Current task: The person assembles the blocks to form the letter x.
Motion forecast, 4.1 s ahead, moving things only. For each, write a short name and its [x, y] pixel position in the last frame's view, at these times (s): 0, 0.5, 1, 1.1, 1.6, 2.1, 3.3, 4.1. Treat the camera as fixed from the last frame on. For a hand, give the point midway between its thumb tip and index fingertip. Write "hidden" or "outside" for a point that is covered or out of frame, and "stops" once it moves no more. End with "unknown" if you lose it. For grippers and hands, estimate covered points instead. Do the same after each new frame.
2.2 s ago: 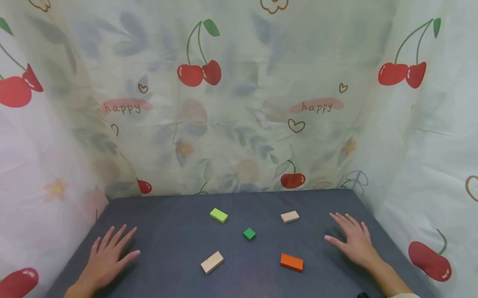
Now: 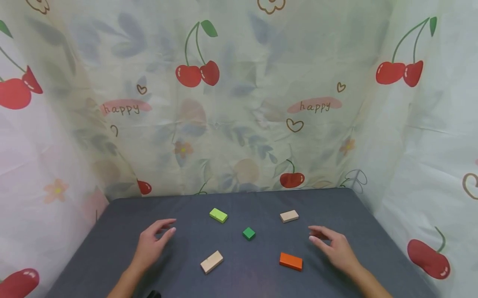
left hand: [177, 221] [192, 221] [207, 220] [210, 220] [221, 223] [230, 222] [241, 222] [247, 224]
right hand: [306, 230] [301, 233] [294, 235] [292, 235] [286, 240] [282, 246] [281, 255] [281, 256]

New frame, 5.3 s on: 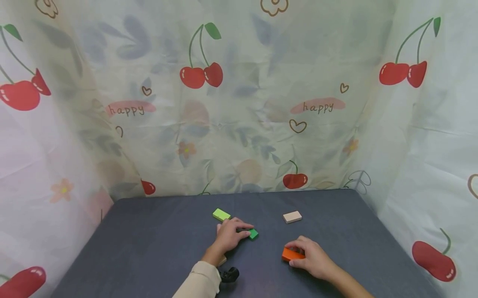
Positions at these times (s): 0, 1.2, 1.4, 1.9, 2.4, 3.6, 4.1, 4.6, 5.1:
orange rectangular block: [293, 256] [288, 247] [286, 246] [281, 246] [277, 244] [270, 243] [267, 241] [264, 241] [263, 242]
right hand: [284, 251] [281, 241] [280, 240] [274, 241] [271, 239] [265, 236] [262, 235] [259, 237] [258, 237]

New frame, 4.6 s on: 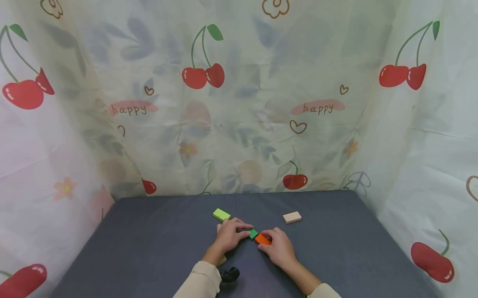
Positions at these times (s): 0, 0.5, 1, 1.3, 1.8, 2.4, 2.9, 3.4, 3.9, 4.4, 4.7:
left hand: [251, 226] [251, 226] [251, 226] [251, 226] [251, 226] [251, 229] [253, 234] [257, 242] stops
right hand: [259, 237] [258, 237] [257, 237] [256, 237] [257, 236] [258, 237] [262, 232] [268, 229] [272, 228] [275, 222] [276, 216]

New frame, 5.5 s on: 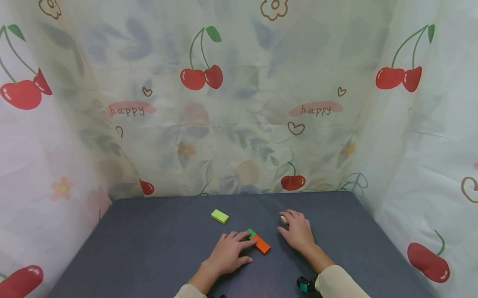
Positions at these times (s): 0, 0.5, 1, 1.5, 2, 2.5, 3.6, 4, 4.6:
plain wooden rectangular block: [288, 218] [288, 218] [288, 218] [289, 218] [288, 221] [288, 225] [286, 223] [284, 224] [280, 225]

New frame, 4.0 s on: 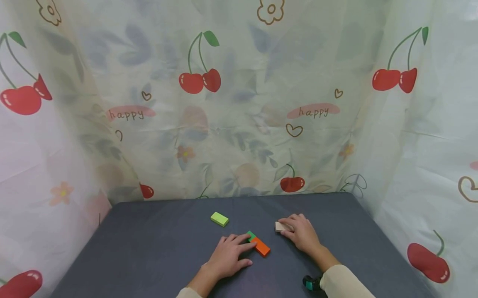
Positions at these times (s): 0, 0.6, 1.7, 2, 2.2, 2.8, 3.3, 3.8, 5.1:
plain wooden rectangular block: [284, 226] [280, 226] [276, 227] [274, 227] [272, 227] [268, 227] [264, 230] [262, 231] [259, 229]
right hand: [278, 224] [275, 225] [270, 224] [268, 225] [267, 225] [263, 225] [260, 227] stops

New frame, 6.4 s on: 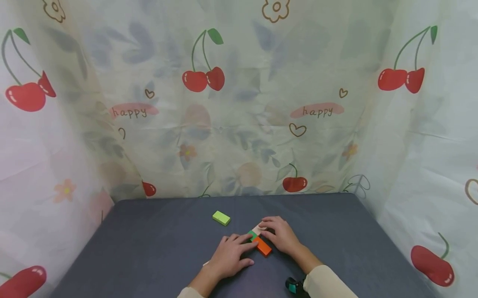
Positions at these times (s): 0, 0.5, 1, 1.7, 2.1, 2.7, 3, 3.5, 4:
right hand: [260, 226] [257, 235] stops

